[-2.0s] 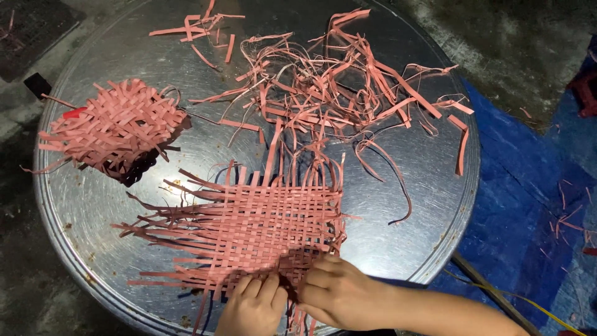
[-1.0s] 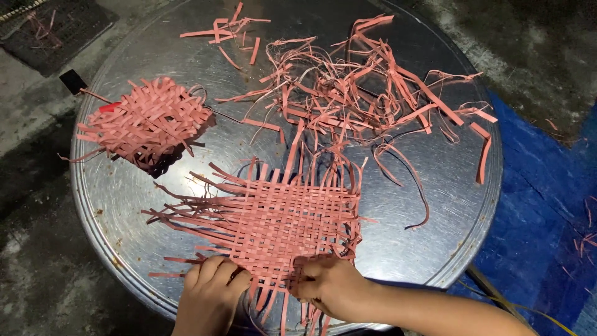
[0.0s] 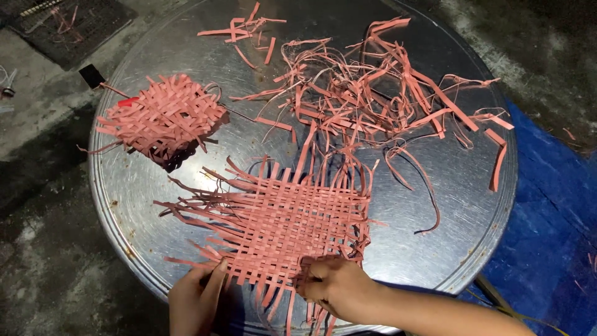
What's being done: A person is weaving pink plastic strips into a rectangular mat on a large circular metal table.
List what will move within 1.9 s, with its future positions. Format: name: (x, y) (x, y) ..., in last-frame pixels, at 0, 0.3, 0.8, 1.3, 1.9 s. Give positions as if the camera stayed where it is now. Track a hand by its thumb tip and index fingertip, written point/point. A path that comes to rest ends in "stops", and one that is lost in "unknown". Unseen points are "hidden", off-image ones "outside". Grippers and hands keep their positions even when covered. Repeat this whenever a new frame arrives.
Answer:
left hand: (225, 261)/(216, 294) (219, 259)/(225, 293) (228, 263)/(235, 275) (233, 259)/(212, 286) (237, 260)/(235, 263)
right hand: (303, 295)/(298, 293) (302, 294)/(298, 294) (305, 301)/(295, 292) (306, 309)/(296, 291) (359, 225)/(355, 218)

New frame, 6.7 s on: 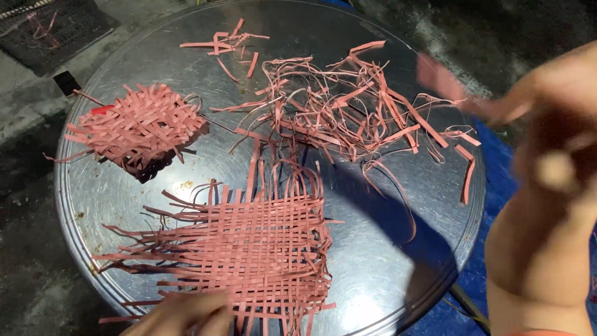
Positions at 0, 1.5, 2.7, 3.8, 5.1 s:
long pink plastic strip: (485, 110) (364, 203) (375, 194) (347, 198) (342, 185)
left hand: (241, 306)/(253, 275) (341, 284)/(330, 246) (343, 253)/(326, 218) (337, 239)/(326, 207) (339, 240)/(321, 205)
right hand: (529, 86)/(508, 109) (333, 199)/(329, 200) (355, 172)/(351, 173) (328, 180)/(326, 182) (317, 185)/(313, 168)

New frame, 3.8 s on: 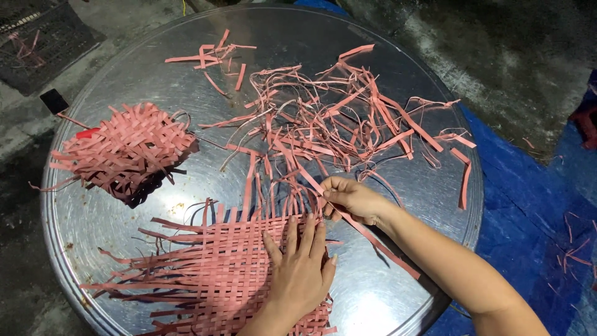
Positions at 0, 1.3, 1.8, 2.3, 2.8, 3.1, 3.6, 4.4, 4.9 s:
long pink plastic strip: (343, 212) (336, 201) (328, 203) (332, 204) (329, 205) (318, 199) (314, 192) (319, 201) (311, 200)
right hand: (322, 194)/(321, 196) (311, 202)/(306, 185) (316, 204)/(302, 197) (318, 208)/(318, 203) (315, 204)/(306, 199) (313, 198)/(292, 191) (318, 196)/(294, 196) (314, 206)/(315, 204) (311, 203)/(302, 204)

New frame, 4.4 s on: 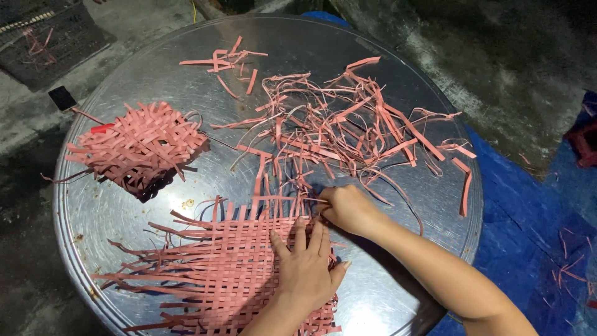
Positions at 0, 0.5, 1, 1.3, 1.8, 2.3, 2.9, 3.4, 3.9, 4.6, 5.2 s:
long pink plastic strip: (326, 203) (318, 202) (325, 196) (332, 196) (312, 200) (316, 194) (315, 197) (315, 196) (317, 196) (346, 193) (337, 198)
right hand: (322, 207)/(322, 206) (318, 205)/(309, 206) (317, 204)/(318, 206) (317, 201)/(319, 204) (311, 202)/(298, 196) (314, 199)/(307, 200) (328, 198)/(311, 194) (329, 195)/(312, 193) (318, 204)/(307, 192) (329, 180)/(330, 183) (322, 187)/(320, 190)

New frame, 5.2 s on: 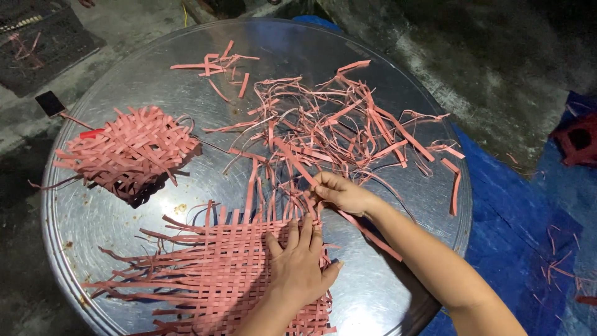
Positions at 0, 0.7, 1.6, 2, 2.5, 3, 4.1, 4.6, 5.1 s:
long pink plastic strip: (330, 201) (300, 208) (298, 220) (298, 219) (286, 220) (273, 221) (257, 212) (255, 201) (254, 180)
right hand: (315, 190)/(313, 192) (309, 205)/(301, 203) (337, 207)/(337, 206) (335, 213)/(337, 209) (319, 215)/(323, 213) (347, 213)/(347, 215) (332, 211)/(331, 216) (328, 210)/(328, 214) (322, 213)/(322, 218)

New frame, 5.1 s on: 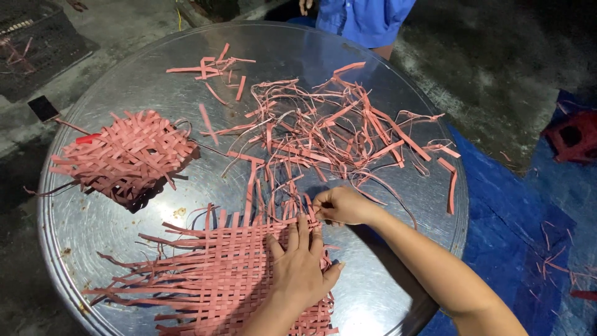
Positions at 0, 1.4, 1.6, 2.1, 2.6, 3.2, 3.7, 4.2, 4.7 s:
long pink plastic strip: (252, 182) (246, 196) (247, 203) (260, 181) (252, 185) (243, 198) (241, 211) stops
right hand: (320, 214)/(320, 218) (325, 216)/(335, 216) (323, 215)/(338, 219) (328, 230)/(318, 229) (311, 225)/(312, 223) (317, 225)/(320, 226) (314, 215)/(317, 218) (315, 217)/(323, 217) (312, 225)/(321, 213)

